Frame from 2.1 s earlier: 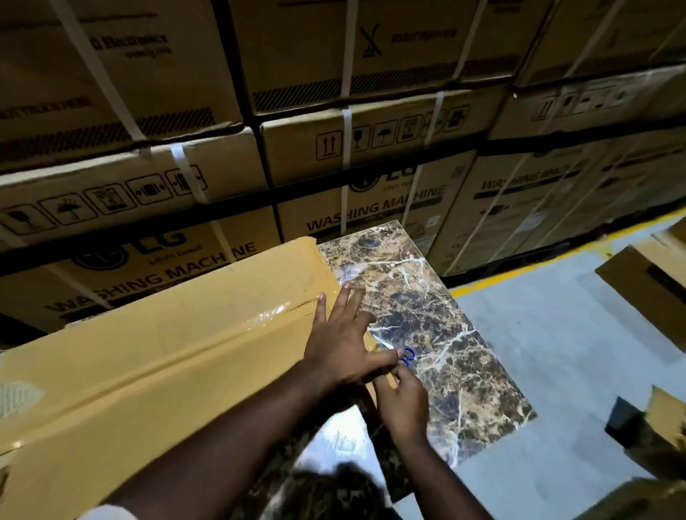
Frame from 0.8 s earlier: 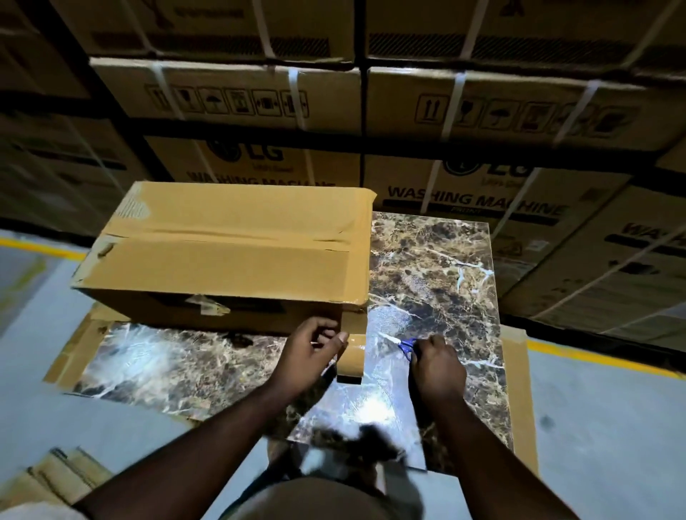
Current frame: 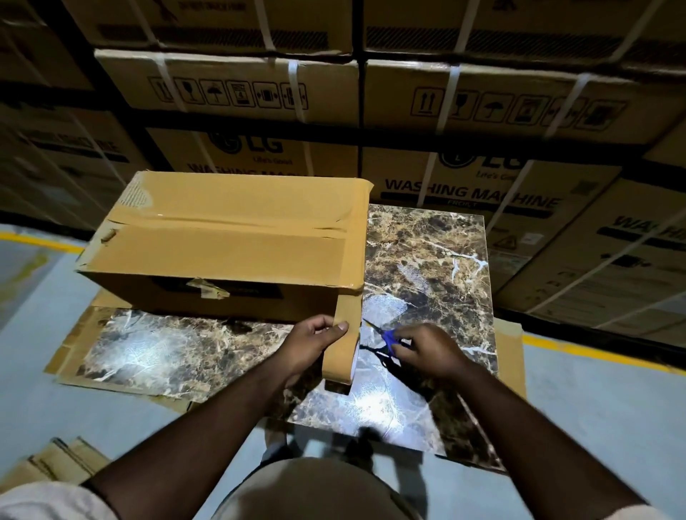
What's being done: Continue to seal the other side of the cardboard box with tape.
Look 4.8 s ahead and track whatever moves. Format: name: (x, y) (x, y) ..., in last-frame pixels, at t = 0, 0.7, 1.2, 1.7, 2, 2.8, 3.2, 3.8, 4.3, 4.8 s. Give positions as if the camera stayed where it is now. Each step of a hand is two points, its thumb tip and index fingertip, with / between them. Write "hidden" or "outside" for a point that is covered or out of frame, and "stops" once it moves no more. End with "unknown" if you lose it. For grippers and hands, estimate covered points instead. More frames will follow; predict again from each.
roll of brown packing tape: (339, 361) (339, 363) (320, 363) (323, 359) (319, 355) (304, 347) (299, 309) (139, 213) (102, 202) (128, 206)
blue-handled scissors: (386, 337) (372, 326) (385, 333) (398, 346) (404, 336) (416, 345) stops
left hand: (345, 325)/(345, 334) (349, 327)/(347, 336) (329, 334)/(323, 343) (332, 329)/(331, 338) (324, 324)/(323, 336) (311, 312)/(307, 326) (298, 270)/(300, 281) (145, 173)/(144, 185) (130, 145)/(127, 148) (154, 166)/(152, 170)
right hand: (392, 348)/(393, 348) (375, 334)/(392, 336) (396, 353)/(406, 356) (400, 356)/(415, 352) (406, 350)/(401, 354) (347, 296)/(336, 265) (348, 276)/(336, 265) (135, 217)/(132, 218) (69, 178)/(77, 202) (98, 181)/(99, 199)

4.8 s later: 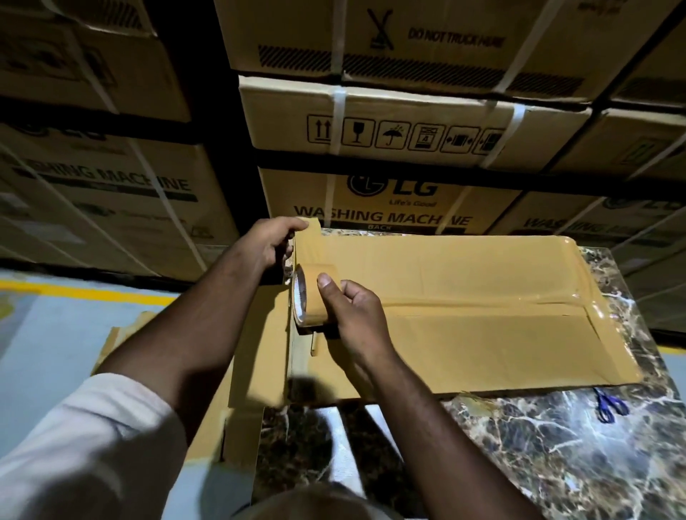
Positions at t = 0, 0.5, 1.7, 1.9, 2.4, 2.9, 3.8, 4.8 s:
long brown cardboard box: (450, 316) (457, 316) (400, 351) (409, 342) (409, 342) (409, 342) (409, 342) (460, 338)
roll of brown packing tape: (313, 295) (309, 297) (295, 472) (292, 459) (291, 445) (293, 416) (301, 413) (308, 411)
left hand: (305, 227)/(301, 233) (309, 244)/(301, 256) (308, 244)/(314, 253) (314, 256)/(316, 235) (319, 373)/(340, 320) (339, 278)/(322, 237) (311, 380)/(325, 330) (293, 357)/(317, 341)
right hand: (320, 281)/(313, 302) (318, 283)/(311, 295) (282, 418)/(277, 443) (283, 415)/(278, 439) (290, 409)/(291, 445) (296, 401)/(304, 421) (308, 396)/(301, 398) (374, 384)/(369, 374)

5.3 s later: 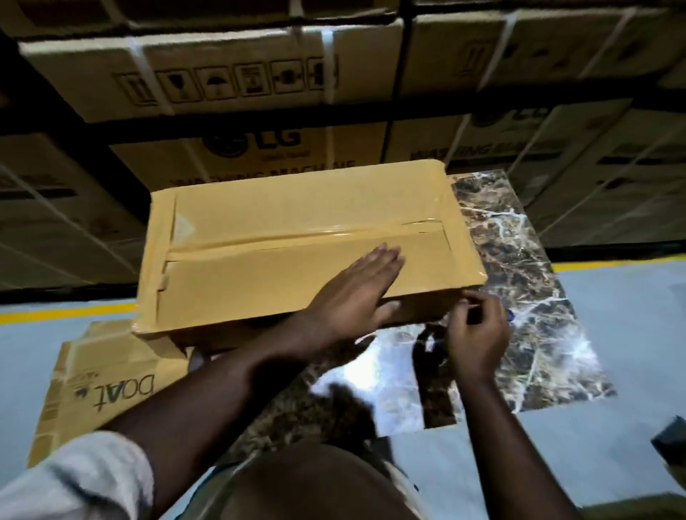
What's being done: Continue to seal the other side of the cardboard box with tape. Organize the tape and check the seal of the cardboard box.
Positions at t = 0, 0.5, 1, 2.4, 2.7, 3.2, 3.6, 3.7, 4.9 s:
long brown cardboard box: (305, 252) (310, 250) (306, 251) (321, 251) stops
roll of brown packing tape: (180, 368) (180, 368) (180, 368) (168, 401) (165, 400) (179, 411) (307, 399) (350, 392) (523, 315)
blue-handled scissors: (507, 315) (490, 309) (486, 322) (207, 361) (185, 358) (235, 385) (423, 375) (460, 369) (495, 340)
left hand: (397, 300)/(400, 254) (436, 294)/(442, 251) (433, 295)/(442, 259) (146, 364)/(151, 356) (148, 361)/(158, 364) (178, 382)/(176, 389) (321, 370)/(310, 376) (366, 364)/(356, 369) (526, 282)/(515, 282)
right hand: (468, 306)/(465, 296) (500, 325)/(507, 319) (494, 336)/(509, 332) (186, 385)/(205, 379) (167, 375)/(181, 379) (226, 408)/(242, 407) (420, 396)/(432, 397) (463, 384)/(469, 389) (556, 310)/(550, 330)

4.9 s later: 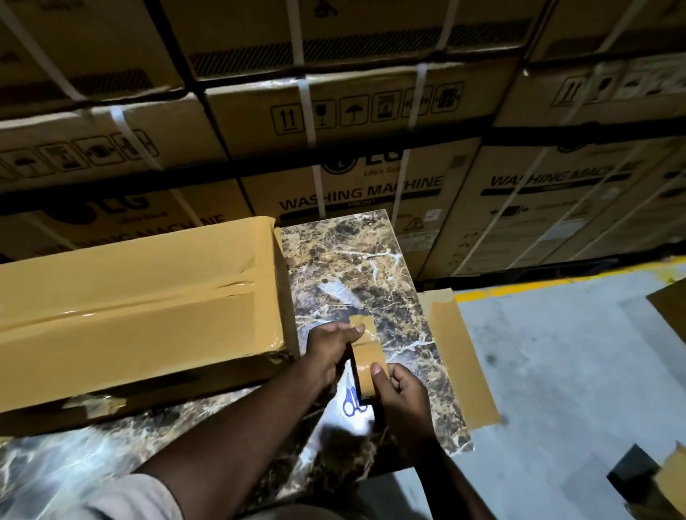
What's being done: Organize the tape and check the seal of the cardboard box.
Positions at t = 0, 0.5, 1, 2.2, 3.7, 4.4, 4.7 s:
long brown cardboard box: (129, 322) (129, 322) (129, 322) (129, 322) (137, 318) (162, 310) (166, 317)
roll of brown packing tape: (369, 368) (378, 357) (376, 345) (369, 362) stops
left hand: (365, 332)/(357, 333) (377, 325)/(367, 328) (375, 312)/(344, 303) outside outside (12, 263)/(0, 254) (8, 250)/(8, 261)
right hand: (373, 366)/(373, 388) (383, 347)/(400, 369) (380, 341)/(396, 367) outside (122, 314)/(180, 286) (196, 235)/(239, 218) (220, 213)/(260, 223)

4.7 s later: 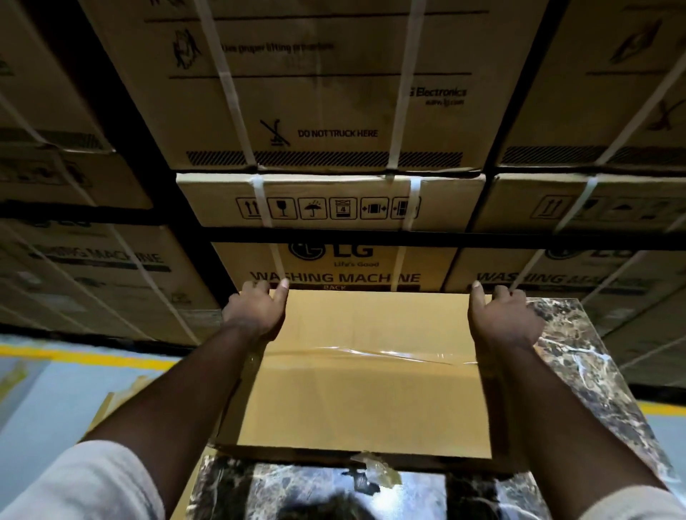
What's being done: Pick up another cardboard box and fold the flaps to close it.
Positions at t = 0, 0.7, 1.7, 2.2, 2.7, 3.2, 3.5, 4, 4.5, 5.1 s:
long brown cardboard box: (375, 370) (363, 343) (324, 350) (330, 360) (343, 352) (338, 358) (346, 353) (355, 355) (349, 359) (345, 365)
left hand: (285, 282)/(264, 287) (198, 276)/(199, 286) (189, 400)/(184, 405) (117, 353)/(128, 338) (189, 359)/(193, 319) (181, 367)/(187, 314) (164, 370)/(160, 309) (198, 366)/(200, 306) (279, 336)/(264, 283) (294, 438)/(312, 367)
right hand: (478, 287)/(499, 301) (539, 307)/(564, 296) (418, 430)/(441, 403) (292, 350)/(325, 340) (296, 369)/(299, 315) (321, 315)/(322, 298) (334, 242)/(356, 228) (338, 239)/(352, 217) (389, 301)/(421, 264) (401, 375)/(428, 351)

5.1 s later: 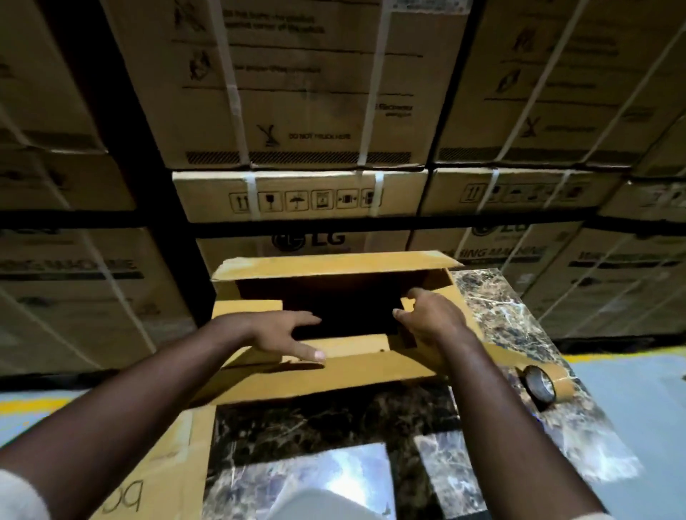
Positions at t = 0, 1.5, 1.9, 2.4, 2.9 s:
long brown cardboard box: (338, 327) (363, 306) (367, 330) (436, 333) (631, 341)
left hand: (326, 356)/(321, 318) (348, 296)/(320, 251) (354, 305)/(318, 283) (411, 299)/(361, 280) (624, 299)/(562, 270)
right hand: (394, 308)/(408, 293) (392, 328)/(425, 297) (387, 336)/(425, 349) (470, 335)/(517, 318) outside

